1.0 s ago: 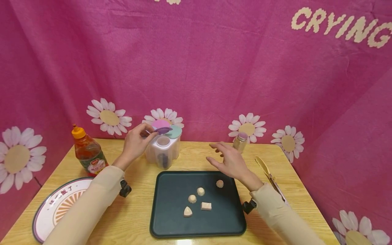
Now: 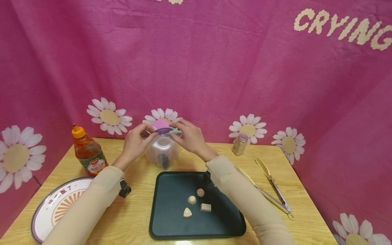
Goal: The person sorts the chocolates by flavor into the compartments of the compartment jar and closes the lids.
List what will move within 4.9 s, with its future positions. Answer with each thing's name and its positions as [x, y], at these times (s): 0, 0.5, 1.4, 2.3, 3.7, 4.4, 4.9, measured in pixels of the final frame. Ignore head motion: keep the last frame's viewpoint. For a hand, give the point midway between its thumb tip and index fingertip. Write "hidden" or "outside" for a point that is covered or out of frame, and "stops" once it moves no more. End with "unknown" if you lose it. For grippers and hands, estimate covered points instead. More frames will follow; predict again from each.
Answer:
clear compartment jar with pastel lids: [163, 146] [163, 145] [163, 145] [163, 145] [178, 145] [183, 145] [185, 145]
left hand: [160, 132] [161, 138] [163, 144] [165, 143] [171, 142] [174, 141] [176, 140]
right hand: [173, 131] [173, 136] [171, 145] [173, 138] [191, 142] [195, 146] [195, 147]

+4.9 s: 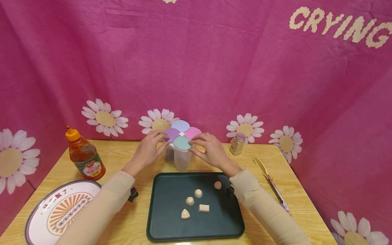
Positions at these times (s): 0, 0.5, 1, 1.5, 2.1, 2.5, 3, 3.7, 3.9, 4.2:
left hand: [173, 141] [178, 143] [181, 146] [182, 146] [181, 141] [180, 137] [181, 132] stops
right hand: [192, 147] [191, 147] [191, 146] [190, 146] [191, 141] [193, 138] [193, 132] [220, 149] [234, 157] [257, 171]

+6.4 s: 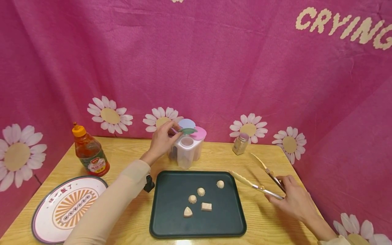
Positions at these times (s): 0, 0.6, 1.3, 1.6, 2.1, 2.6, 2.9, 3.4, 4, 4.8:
yellow-tipped metal tongs: [265, 181] [248, 193] [244, 196] [245, 197] [240, 195] [239, 192] [238, 178] [227, 155] [216, 148] [229, 167]
round white chocolate: [220, 184] [220, 184] [220, 184] [219, 185] [214, 184] [212, 181] [210, 164] [197, 142] [188, 140] [182, 164]
right hand: [270, 185] [257, 195] [254, 199] [253, 200] [250, 197] [249, 194] [248, 181] [236, 158] [226, 152] [242, 170]

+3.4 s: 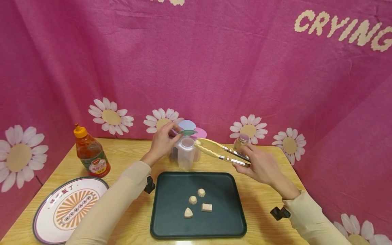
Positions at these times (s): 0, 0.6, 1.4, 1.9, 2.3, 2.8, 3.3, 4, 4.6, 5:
yellow-tipped metal tongs: [227, 154] [217, 148] [230, 168] [232, 189] [229, 192] [227, 195] [228, 193] [228, 162] [218, 147] [216, 147]
round white chocolate: [197, 143] [189, 140] [183, 164] [183, 164] [183, 164] [183, 164] [183, 164] [183, 164] [183, 164] hidden
round white chocolate: [202, 193] [202, 193] [202, 193] [202, 193] [202, 193] [201, 192] [201, 189] [200, 153] [191, 140] [189, 140]
right hand: [237, 159] [226, 153] [242, 171] [242, 190] [238, 194] [237, 196] [237, 194] [239, 164] [228, 151] [225, 151]

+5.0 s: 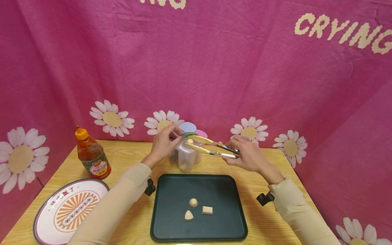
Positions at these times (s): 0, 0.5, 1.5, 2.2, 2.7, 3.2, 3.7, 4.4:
yellow-tipped metal tongs: [217, 149] [225, 154] [239, 208] [235, 216] [236, 216] [234, 194] [230, 167] [218, 149]
rectangular white chocolate: [207, 210] [207, 210] [207, 210] [207, 210] [207, 210] [206, 186] [202, 158] [192, 142]
right hand: [226, 153] [236, 158] [249, 209] [245, 217] [245, 217] [245, 197] [240, 170] [227, 153]

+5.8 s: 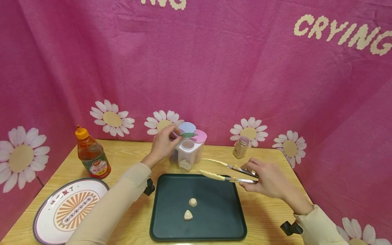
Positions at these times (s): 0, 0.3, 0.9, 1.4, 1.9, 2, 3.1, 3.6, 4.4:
yellow-tipped metal tongs: [231, 173] [229, 189] [222, 203] [218, 206] [221, 189] [221, 182] [214, 149] [221, 157] [223, 202]
round white chocolate: [193, 202] [193, 202] [193, 202] [191, 203] [193, 184] [193, 175] [189, 142] hidden hidden
right hand: [242, 176] [239, 190] [233, 204] [230, 206] [233, 191] [234, 183] [225, 154] [232, 160] [234, 202]

